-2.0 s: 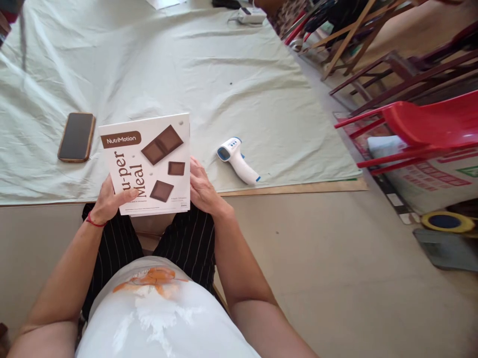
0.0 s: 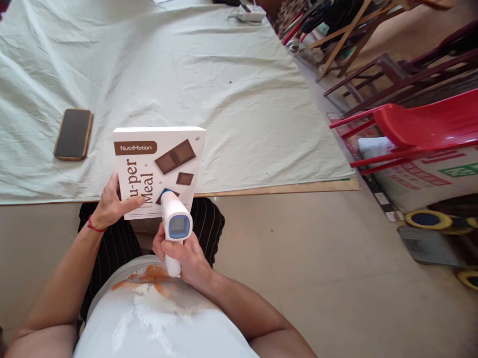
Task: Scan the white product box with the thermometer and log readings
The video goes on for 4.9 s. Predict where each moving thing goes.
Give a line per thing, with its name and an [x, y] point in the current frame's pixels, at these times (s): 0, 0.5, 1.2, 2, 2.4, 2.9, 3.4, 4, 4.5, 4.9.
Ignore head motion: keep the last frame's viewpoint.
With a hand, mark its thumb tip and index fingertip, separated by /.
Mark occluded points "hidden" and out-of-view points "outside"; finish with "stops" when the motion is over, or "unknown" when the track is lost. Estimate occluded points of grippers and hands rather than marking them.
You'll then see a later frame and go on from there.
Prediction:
white NutriMotion product box: [158, 174] [157, 174] [157, 174] [157, 172] [129, 136] [147, 101] [156, 114] stops
white and blue infrared thermometer: [175, 227] [174, 227] [174, 225] [246, 216] [232, 155] [235, 158] stops
black pen: hidden hidden hidden hidden [185, 171] [185, 170] [194, 163] [185, 174] [191, 185] [188, 185]
left hand: [148, 200]/[136, 180] [148, 200]/[137, 179] [146, 197]/[135, 178] [145, 197]/[134, 175] [122, 175]/[114, 156] [135, 134]/[120, 110] [138, 148]/[114, 130] [155, 188]/[152, 175] [152, 186]/[153, 178] [152, 186]/[153, 178]
right hand: [158, 243]/[161, 242] [155, 243]/[161, 241] [155, 242]/[161, 241] [201, 229]/[197, 209] [224, 163]/[235, 156] [189, 161]/[179, 157] [198, 159]/[192, 159] [157, 170]/[159, 168] [168, 182]/[171, 187] [165, 184]/[169, 187]

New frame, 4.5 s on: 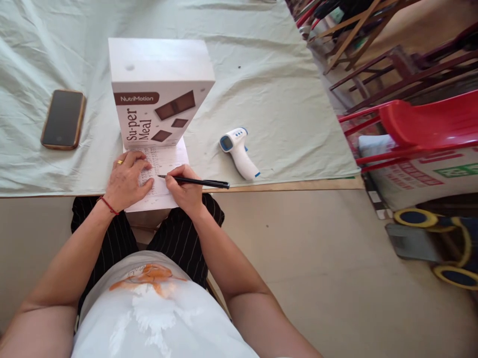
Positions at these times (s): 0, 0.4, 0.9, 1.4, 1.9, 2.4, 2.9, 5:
black pen: [194, 181] [191, 180] [190, 180] [192, 179] [190, 179] [195, 179] [193, 180] [182, 170]
left hand: [149, 179]/[151, 171] [149, 179]/[151, 171] [150, 179]/[150, 171] [150, 178]/[149, 170] [149, 178]/[149, 170] [149, 178]/[149, 170] [148, 178]/[149, 170] [146, 136]/[126, 108]
right hand: [167, 176]/[170, 181] [163, 177]/[167, 181] [163, 177]/[167, 181] [165, 176]/[168, 179] [164, 177]/[168, 180] [166, 176]/[170, 180] [166, 177]/[170, 180] [170, 174]/[170, 159]

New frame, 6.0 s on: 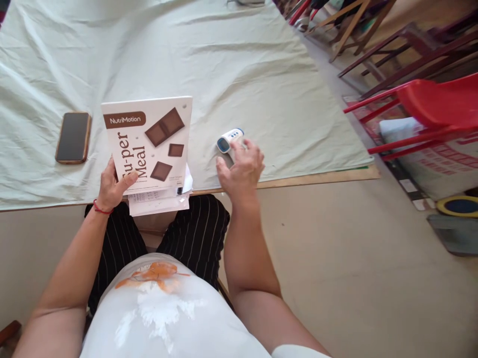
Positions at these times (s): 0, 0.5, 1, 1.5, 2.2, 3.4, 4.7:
white and blue infrared thermometer: [233, 145] [230, 162] [169, 199] stops
right hand: [215, 160]/[222, 147] [205, 176]/[207, 164] [156, 207]/[158, 205] [152, 206]/[156, 206] stops

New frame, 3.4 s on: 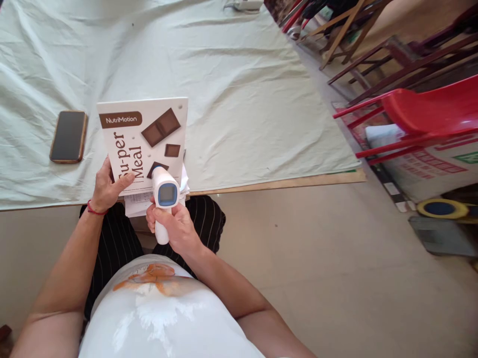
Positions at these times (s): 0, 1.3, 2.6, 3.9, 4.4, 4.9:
white NutriMotion product box: [146, 145] [146, 145] [146, 146] [137, 102] stops
white and blue infrared thermometer: [164, 201] [164, 201] [225, 151] [229, 151] stops
black pen: hidden hidden hidden [173, 173] [231, 158] [191, 174]
left hand: [135, 175]/[128, 160] [136, 176]/[128, 159] [136, 175]/[128, 159] [134, 135]/[115, 114] [155, 188]/[149, 171] [158, 191]/[150, 168]
right hand: [148, 208]/[153, 208] [148, 209]/[153, 208] [213, 155]/[226, 150] [183, 166]/[175, 164] [204, 158]/[204, 156] [163, 172]/[165, 173]

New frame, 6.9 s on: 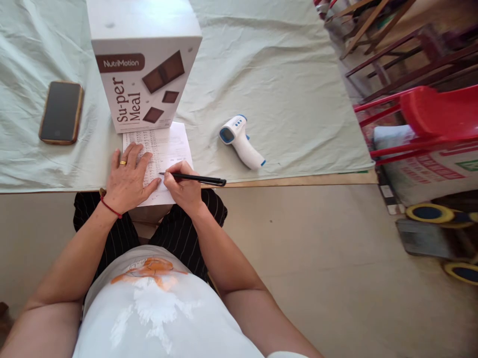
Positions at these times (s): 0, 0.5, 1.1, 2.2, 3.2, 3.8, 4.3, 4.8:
white NutriMotion product box: [145, 65] [145, 65] [145, 65] [145, 65] [145, 65] [145, 65] [145, 65] [145, 84]
black pen: [193, 178] [193, 178] [193, 178] [195, 177] [195, 179] [201, 179] [179, 152] [182, 149]
left hand: [158, 179]/[153, 157] [152, 177]/[151, 156] [152, 177]/[151, 157] [152, 176]/[151, 156] [152, 177]/[152, 156] [152, 177]/[152, 157] [147, 169]/[140, 149] unknown
right hand: [166, 174]/[168, 177] [165, 173]/[168, 177] [167, 173]/[168, 177] [169, 173]/[169, 177] [169, 174]/[170, 176] [174, 169]/[173, 172] [186, 154]/[183, 134] [173, 168]/[169, 148]

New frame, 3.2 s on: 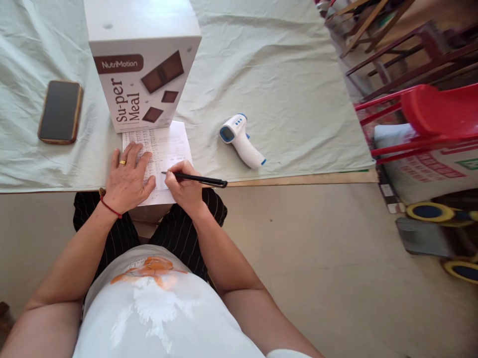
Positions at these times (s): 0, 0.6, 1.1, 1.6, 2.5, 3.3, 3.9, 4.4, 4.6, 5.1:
white NutriMotion product box: [144, 65] [144, 65] [144, 65] [144, 86] [144, 130] stops
white and blue infrared thermometer: [240, 139] [240, 139] [240, 139] [240, 139] [233, 134] [166, 196] [162, 194] stops
black pen: [194, 178] [201, 179] [179, 152] [181, 149] [189, 150] stops
left hand: [152, 176]/[152, 155] [151, 176]/[151, 156] [147, 169]/[139, 148] unknown
right hand: [168, 173]/[169, 176] [174, 168]/[172, 171] [186, 153]/[183, 134] [172, 168]/[169, 147] [219, 147]/[233, 139] [149, 205]/[154, 202] [143, 205]/[150, 203] stops

